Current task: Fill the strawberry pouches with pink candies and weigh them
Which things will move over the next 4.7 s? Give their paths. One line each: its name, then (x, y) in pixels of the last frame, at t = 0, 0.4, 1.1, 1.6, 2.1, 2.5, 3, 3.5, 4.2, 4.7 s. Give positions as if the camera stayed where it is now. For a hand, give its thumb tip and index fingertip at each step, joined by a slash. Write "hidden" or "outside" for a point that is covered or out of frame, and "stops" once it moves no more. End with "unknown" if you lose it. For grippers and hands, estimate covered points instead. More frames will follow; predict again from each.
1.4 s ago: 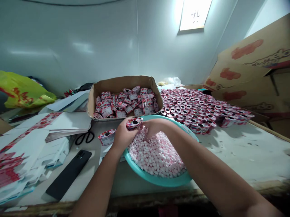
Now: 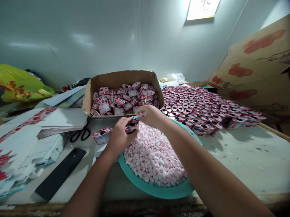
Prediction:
left hand: (137, 129)/(136, 117) (137, 129)/(137, 118) (136, 129)/(136, 124) (138, 129)/(135, 122) (139, 128)/(138, 119) (140, 127)/(138, 121) (137, 127)/(137, 125) (136, 127)/(131, 116) stops
right hand: (139, 117)/(137, 118) (137, 120)/(137, 124) (136, 123)/(133, 120) (141, 118)/(137, 119) (137, 122)/(140, 125) (140, 120)/(139, 122) (139, 120)/(137, 122) (139, 120)/(135, 122) (131, 119)/(131, 116) (150, 143)/(140, 129)

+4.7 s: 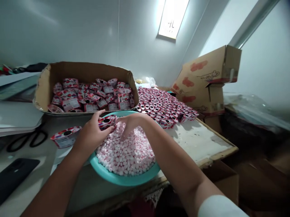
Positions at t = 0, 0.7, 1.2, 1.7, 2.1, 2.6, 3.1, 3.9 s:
left hand: (112, 124)/(104, 109) (113, 125)/(106, 111) (113, 125)/(106, 111) (111, 124)/(109, 116) (114, 124)/(105, 116) (113, 122)/(107, 122) (114, 125)/(104, 110) (74, 140)/(72, 119)
right hand: (125, 137)/(115, 125) (112, 109)/(108, 108) (107, 117)/(106, 115) (111, 110)/(109, 110) (115, 116)/(114, 117) (115, 114)/(111, 117) (112, 123)/(108, 119) (111, 126)/(105, 116)

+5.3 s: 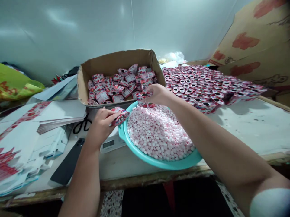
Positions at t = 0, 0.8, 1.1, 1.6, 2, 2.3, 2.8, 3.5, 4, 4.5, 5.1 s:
strawberry pouch: (145, 99) (144, 99) (144, 99) (143, 100) (141, 103) (141, 103) (141, 104) (141, 105) (141, 105) (142, 105) (142, 98)
strawberry pouch: (118, 117) (120, 115) (120, 116) (116, 114) (102, 114) (107, 120) (107, 121) (107, 121) (107, 121) (107, 121) (105, 118)
left hand: (118, 120)/(121, 113) (117, 118)/(122, 113) (119, 119)/(123, 112) (114, 118)/(115, 109) (107, 119)/(103, 112) (110, 126)/(107, 116) (91, 107)/(94, 108) (84, 106)/(93, 107) (106, 112)/(106, 110) (132, 124)/(131, 124) (110, 121)/(107, 114)
right hand: (142, 103)/(148, 96) (142, 104)/(146, 96) (143, 103)/(146, 96) (141, 105)/(144, 96) (139, 107)/(144, 100) (139, 108)/(144, 100) (140, 107)/(143, 100) (141, 107)/(144, 102) (141, 107)/(144, 103) (142, 107)/(143, 101) (139, 104)/(140, 101)

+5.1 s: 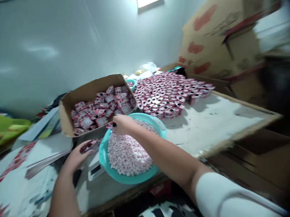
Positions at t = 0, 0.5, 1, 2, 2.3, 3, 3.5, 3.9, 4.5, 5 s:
strawberry pouch: (113, 126) (216, 137) outside (265, 185) (159, 161) (96, 147) stops
strawberry pouch: (89, 146) (143, 110) (192, 99) hidden hidden hidden hidden hidden hidden hidden
left hand: (94, 148)/(92, 140) (142, 115)/(137, 105) (201, 98)/(191, 96) (210, 124)/(214, 114) (159, 185)/(170, 168) (89, 147)/(92, 148) (106, 115)/(106, 109) (108, 113)/(106, 108) (113, 116)/(118, 110) (103, 125)/(105, 122)
right hand: (113, 129)/(115, 125) (222, 146)/(223, 134) outside (277, 193)/(270, 178) (157, 170)/(153, 160) (132, 161)/(126, 143) (140, 158)/(133, 147) (143, 154)/(134, 147) (141, 157)/(133, 148) (138, 150)/(133, 146)

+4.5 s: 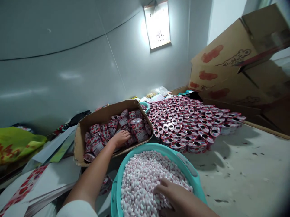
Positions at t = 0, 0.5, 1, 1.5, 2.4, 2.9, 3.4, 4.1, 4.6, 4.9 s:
strawberry pouch: hidden (122, 165) (133, 172) (133, 173) (131, 178) (131, 172) (136, 181) (135, 181) (131, 181) (132, 182)
left hand: (125, 144)/(130, 137) (120, 164)/(119, 156) (134, 174)/(124, 167) (138, 181)/(136, 168) (137, 182)/(137, 178) (136, 180)/(135, 165) (139, 188)/(140, 171) (137, 184)/(137, 168) stops
right hand: outside/(153, 198) (162, 207)/(154, 197) outside/(151, 187) (161, 199)/(152, 186) (138, 181)/(132, 170) (168, 203)/(148, 166) (164, 207)/(160, 198) (141, 179)/(139, 175) (138, 181)/(132, 184) (136, 180)/(128, 179)

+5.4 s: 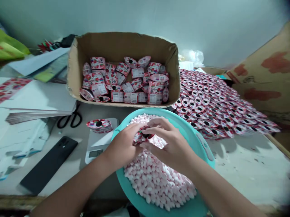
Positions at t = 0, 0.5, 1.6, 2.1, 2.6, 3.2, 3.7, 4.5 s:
strawberry pouch: (143, 135) (149, 136) (149, 139) (142, 136) (147, 144) (141, 146) (151, 130) (156, 126)
left hand: (145, 142)/(152, 126) (147, 145)/(152, 128) (143, 147)/(152, 132) (123, 154)/(124, 130) unknown
right hand: (144, 141)/(143, 135) (146, 135)/(146, 124) (150, 137)/(144, 132) (151, 135)/(145, 130) (151, 143)/(146, 138) (151, 150)/(145, 136) (151, 137)/(153, 127) (152, 134)/(157, 123)

